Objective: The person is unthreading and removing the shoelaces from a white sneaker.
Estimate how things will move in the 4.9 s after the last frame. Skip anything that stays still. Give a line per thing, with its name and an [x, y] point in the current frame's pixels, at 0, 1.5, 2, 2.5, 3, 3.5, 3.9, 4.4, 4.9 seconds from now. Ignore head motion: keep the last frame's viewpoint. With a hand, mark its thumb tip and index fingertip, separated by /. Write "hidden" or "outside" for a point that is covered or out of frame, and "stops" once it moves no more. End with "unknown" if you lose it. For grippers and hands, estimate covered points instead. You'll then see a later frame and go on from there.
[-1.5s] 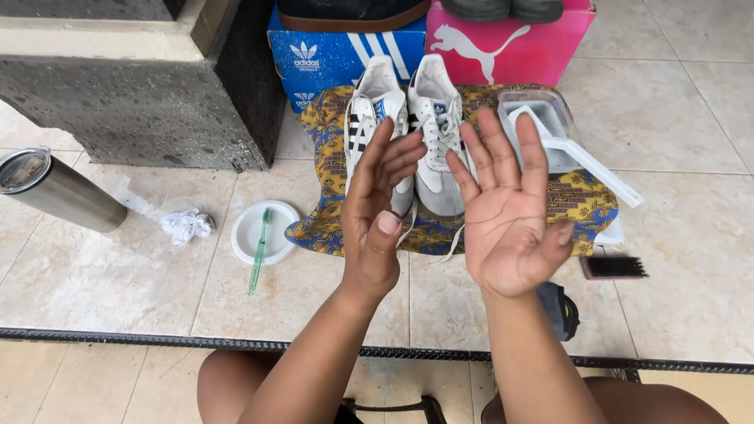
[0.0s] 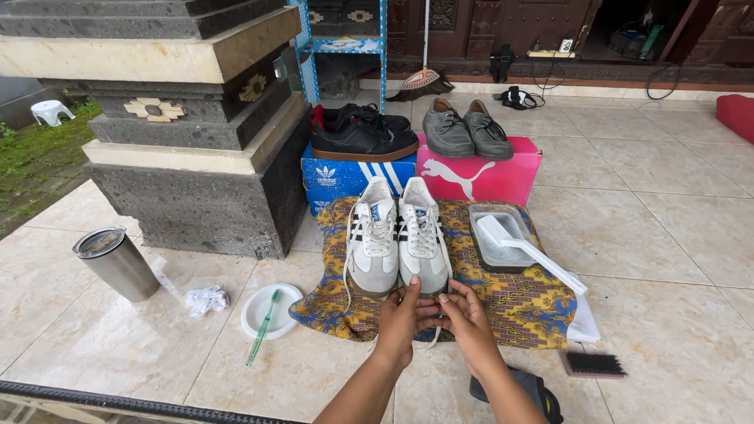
white sneaker with black stripes: [423, 239] [428, 270] [420, 286] [431, 301] [419, 311] [395, 360] [407, 365] [405, 356] [404, 360]
white shoelace: [422, 236] [425, 268] [416, 284] [429, 307] [413, 312] [380, 363] [398, 367] [399, 360] [406, 365]
left hand: [416, 277]/[425, 288] [417, 311]/[406, 293] [395, 325]/[392, 297] [427, 350]/[416, 325] [391, 346]/[394, 322] [348, 381]/[362, 361] [372, 371]/[379, 360] [384, 359]/[391, 337] [400, 354]/[401, 346]
right hand: [444, 298]/[447, 282] [439, 309]/[456, 285] [444, 314]/[456, 283] [431, 313]/[462, 283] [440, 321]/[458, 288] [433, 372]/[464, 345] [444, 347]/[474, 325] [415, 351]/[418, 341] [424, 364]/[420, 350]

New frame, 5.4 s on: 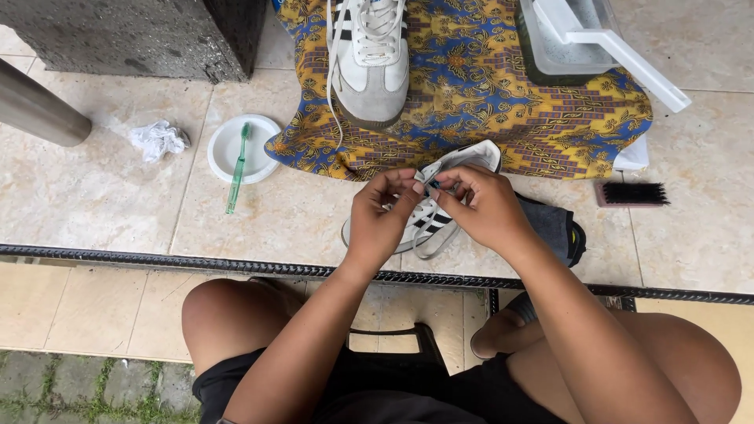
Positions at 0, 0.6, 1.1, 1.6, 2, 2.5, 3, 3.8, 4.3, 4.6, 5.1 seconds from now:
white sneaker with black stripes: [424, 206] [404, 168] [404, 168] [423, 185] [427, 191] [421, 200] [406, 201] stops
white shoelace: [424, 200] [405, 166] [405, 166] [412, 187] [416, 193] [409, 202] [404, 195] [406, 212] [413, 197] [412, 203] [403, 199]
left hand: [422, 189]/[415, 175] [476, 184]/[460, 103] [463, 185]/[453, 112] [392, 168]/[394, 131] [394, 175]/[398, 134] [499, 250]/[492, 126] [521, 306]/[520, 142] [403, 191]/[409, 183] [408, 194]/[419, 188] [407, 185]/[409, 177] [402, 188]/[391, 184]
right hand: [441, 196]/[439, 181] [458, 137]/[453, 137] [427, 143]/[423, 136] [421, 172]/[427, 177] [422, 175]/[426, 175] [421, 179]/[422, 176] [444, 197]/[443, 177] [431, 207]/[427, 204] [437, 192]/[430, 185] [437, 193]/[435, 173] [420, 191]/[414, 189]

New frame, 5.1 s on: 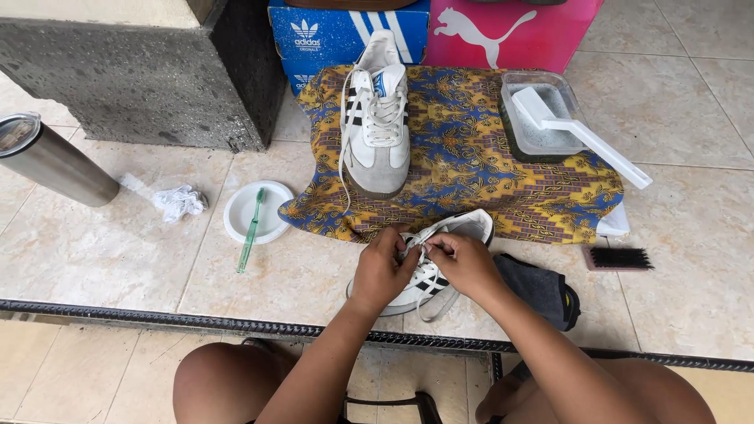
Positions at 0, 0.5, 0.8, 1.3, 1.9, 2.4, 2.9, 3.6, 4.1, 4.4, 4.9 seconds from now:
white sneaker with black stripes: [424, 266] [425, 265] [424, 264] [423, 264] [419, 266] [421, 267] [422, 272] [437, 281] stops
white shoelace: [422, 259] [423, 257] [423, 255] [422, 257] [418, 261] [420, 262] [412, 268] [430, 274] [441, 276] [449, 269] [440, 275]
left hand: [415, 249]/[405, 245] [418, 249]/[416, 244] [415, 245]/[414, 240] [414, 247]/[414, 241] [414, 249]/[412, 244] [416, 248]/[412, 243] [404, 232]/[420, 225] [416, 238]/[408, 234] [438, 262]/[428, 238] [432, 260]/[425, 242] [437, 262]/[430, 250]
right hand: [430, 252]/[425, 250] [429, 247]/[427, 250] [437, 253]/[435, 260] [435, 251]/[435, 251] [437, 254]/[437, 254] [440, 252]/[439, 251] [448, 252]/[448, 255] [464, 253]/[463, 256] [448, 260]/[446, 257] [490, 249]/[490, 248] [447, 260]/[447, 257]

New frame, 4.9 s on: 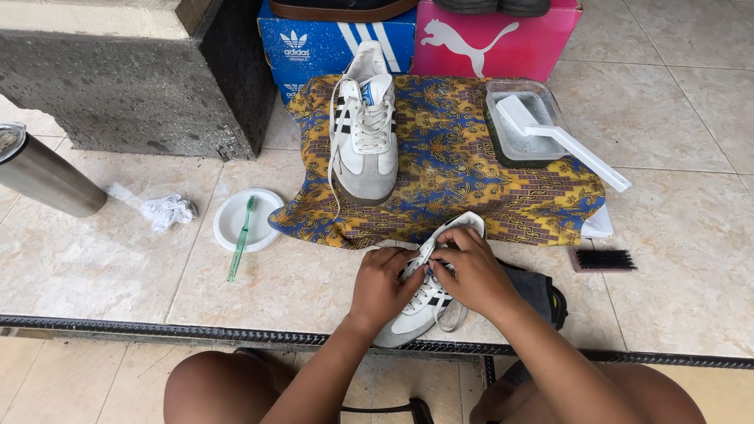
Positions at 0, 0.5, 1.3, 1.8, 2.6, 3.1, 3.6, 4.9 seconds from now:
left hand: [426, 267]/[419, 255] [422, 268]/[418, 255] [422, 271]/[405, 258] [425, 269]/[409, 256] [422, 270]/[405, 245] [420, 268]/[404, 251] [417, 266]/[409, 253] [418, 258]/[415, 259]
right hand: [435, 264]/[435, 261] [478, 251]/[482, 252] [471, 252]/[474, 253] [434, 265]/[434, 262] [436, 267]/[437, 259] [447, 263]/[450, 264] [461, 264]/[460, 264] [440, 262]/[441, 264]

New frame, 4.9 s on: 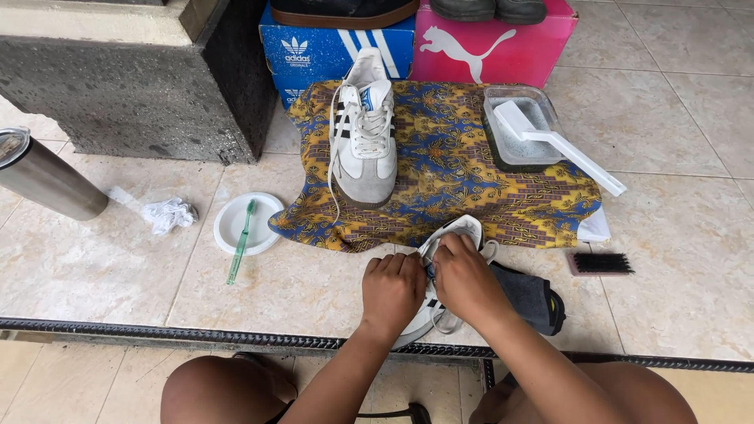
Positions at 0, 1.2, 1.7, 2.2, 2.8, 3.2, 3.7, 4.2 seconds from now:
white shoelace: [431, 285] [447, 282] [448, 285] [435, 279] [446, 282] [415, 272] [447, 282] [419, 278]
left hand: [417, 261]/[415, 262] [451, 299]/[447, 299] [436, 265]/[442, 268] [414, 250]/[419, 249] [435, 262]/[440, 266] [392, 243]/[393, 242] [437, 268]/[441, 269] [400, 250]/[398, 252]
right hand: [439, 265]/[440, 267] [464, 274]/[453, 264] stops

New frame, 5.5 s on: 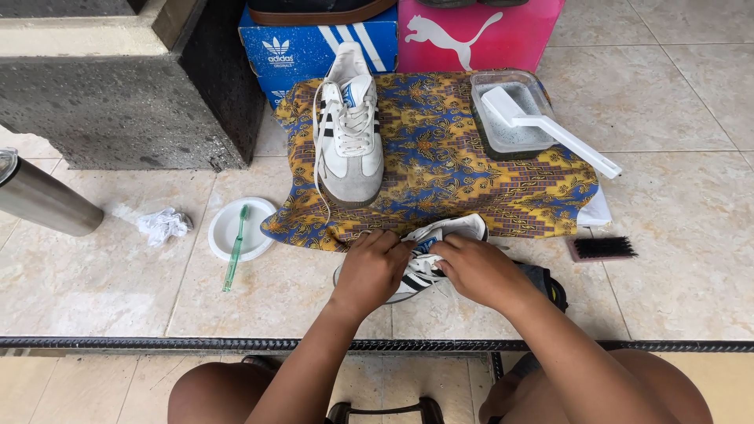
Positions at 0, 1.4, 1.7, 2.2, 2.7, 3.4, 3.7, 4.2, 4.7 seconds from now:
white shoelace: [418, 261] [406, 248] [402, 250] [384, 255] [417, 264] [415, 265] [420, 266] [408, 256] [392, 256]
left hand: [406, 253]/[411, 248] [413, 262]/[413, 259] [407, 270]/[402, 277] [375, 283]/[356, 301] [414, 251]/[421, 246] [406, 249]/[413, 244] [414, 257]/[419, 257] [397, 237]/[404, 234] [381, 257]/[378, 246]

